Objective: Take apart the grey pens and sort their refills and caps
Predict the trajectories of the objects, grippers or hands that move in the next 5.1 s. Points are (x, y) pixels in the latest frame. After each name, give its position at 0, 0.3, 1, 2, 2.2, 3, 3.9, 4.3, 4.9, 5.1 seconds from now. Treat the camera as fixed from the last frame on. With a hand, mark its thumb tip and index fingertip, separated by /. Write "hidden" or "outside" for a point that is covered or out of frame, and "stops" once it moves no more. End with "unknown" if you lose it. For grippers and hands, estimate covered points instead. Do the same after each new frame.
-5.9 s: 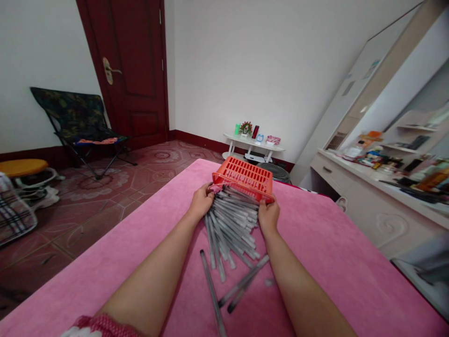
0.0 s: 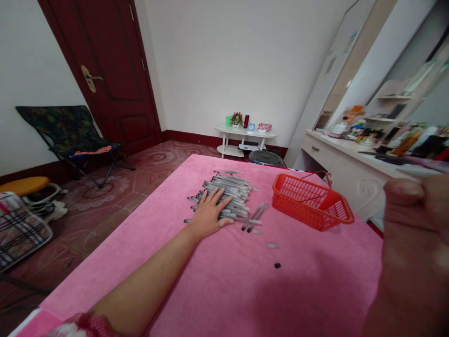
grey pen: hidden hidden (246, 214) (247, 212) (246, 211) (233, 210) (229, 212) stops

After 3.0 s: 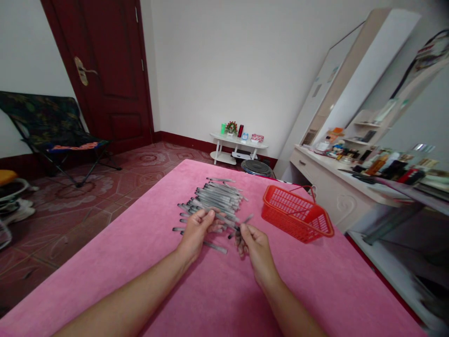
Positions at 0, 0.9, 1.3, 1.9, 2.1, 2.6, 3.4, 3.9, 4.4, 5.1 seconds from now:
grey pen: (224, 220) (220, 222) (220, 223) (220, 223) (219, 223) (212, 218) (199, 207) (188, 201) stops
clear pen cap: hidden hidden hidden hidden hidden hidden hidden hidden (243, 244) (196, 264)
black pen end plug: hidden hidden hidden hidden hidden (223, 236) (222, 242) (175, 305) stops
left hand: (215, 212)/(218, 212) (215, 214)/(216, 214) (215, 214)/(217, 215) (216, 215)/(217, 215) (215, 213)/(217, 216) (213, 211)/(211, 219) (205, 206)/(205, 210) (192, 200)/(195, 203) stops
right hand: (243, 224)/(237, 237) (238, 228)/(235, 235) (235, 231)/(235, 236) (234, 234)/(232, 234) (232, 236)/(229, 234) (225, 238)/(224, 240) (224, 242)/(224, 242) (230, 248)/(227, 240) (247, 246)/(244, 240) (268, 282)/(264, 268)

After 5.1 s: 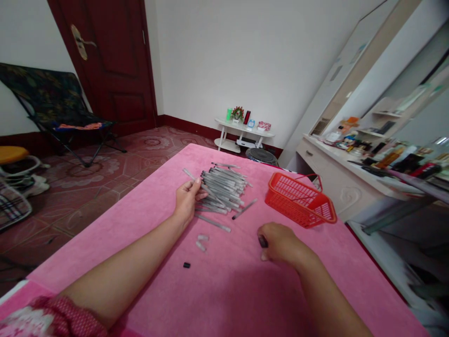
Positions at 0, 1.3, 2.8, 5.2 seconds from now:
grey pen: (196, 182) (225, 204) (230, 220) (205, 188)
black pen end plug: (263, 251) (185, 272) stops
left hand: (201, 180)/(203, 184) (230, 201)/(231, 205) (248, 221)/(231, 230) (211, 188)/(214, 191)
right hand: (269, 257)/(266, 246) (247, 215)/(245, 212) unknown

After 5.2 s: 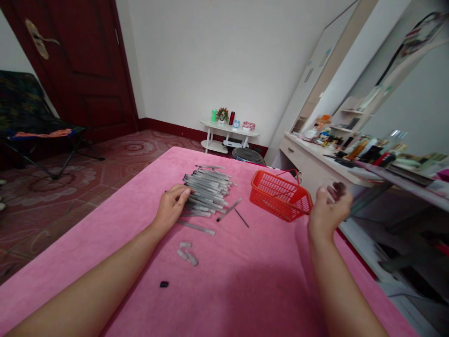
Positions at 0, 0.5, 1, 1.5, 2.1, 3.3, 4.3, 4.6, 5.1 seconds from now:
red plastic basket: (280, 196) (282, 194) (319, 226) (311, 219) (307, 218) stops
grey pen: hidden hidden hidden hidden (198, 212) (211, 226) (200, 202) (213, 210) (201, 200)
clear pen cap: hidden hidden hidden hidden hidden (220, 227) (204, 244) (202, 249) (202, 249)
left hand: (189, 192)/(195, 194) (193, 195)/(198, 199) (194, 196)/(199, 199) (196, 198)/(200, 199) (204, 218)/(204, 213) (211, 228)/(211, 235) (204, 197)/(205, 207) (213, 213)/(215, 217) (198, 190)/(196, 187)
right hand: (318, 188)/(332, 180) (262, 203)/(261, 186) (288, 208)/(289, 208) (284, 213)/(284, 200) (245, 210)/(242, 205) (220, 233)/(221, 240) (204, 246)/(204, 239) (221, 217)/(220, 217) (221, 214)/(214, 227)

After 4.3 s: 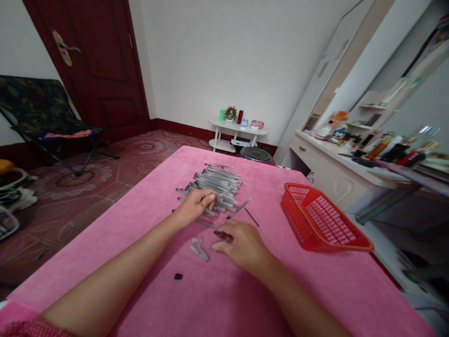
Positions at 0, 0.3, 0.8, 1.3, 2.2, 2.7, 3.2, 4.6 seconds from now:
grey pen: (212, 199) (225, 209) (213, 198) (221, 206) (221, 206) (221, 206) (221, 207) (216, 203)
left hand: (216, 196)/(217, 205) (225, 211)/(227, 215) (211, 188)/(209, 185) (221, 199)/(218, 197) (218, 197)/(215, 195) (218, 198)/(215, 197) stops
right hand: (216, 243)/(216, 236) (233, 215)/(232, 215) (234, 212)/(226, 225) (229, 220)/(229, 230) (232, 214)/(231, 224) (229, 218)/(231, 221) (230, 219)/(231, 226) (228, 224)/(230, 217)

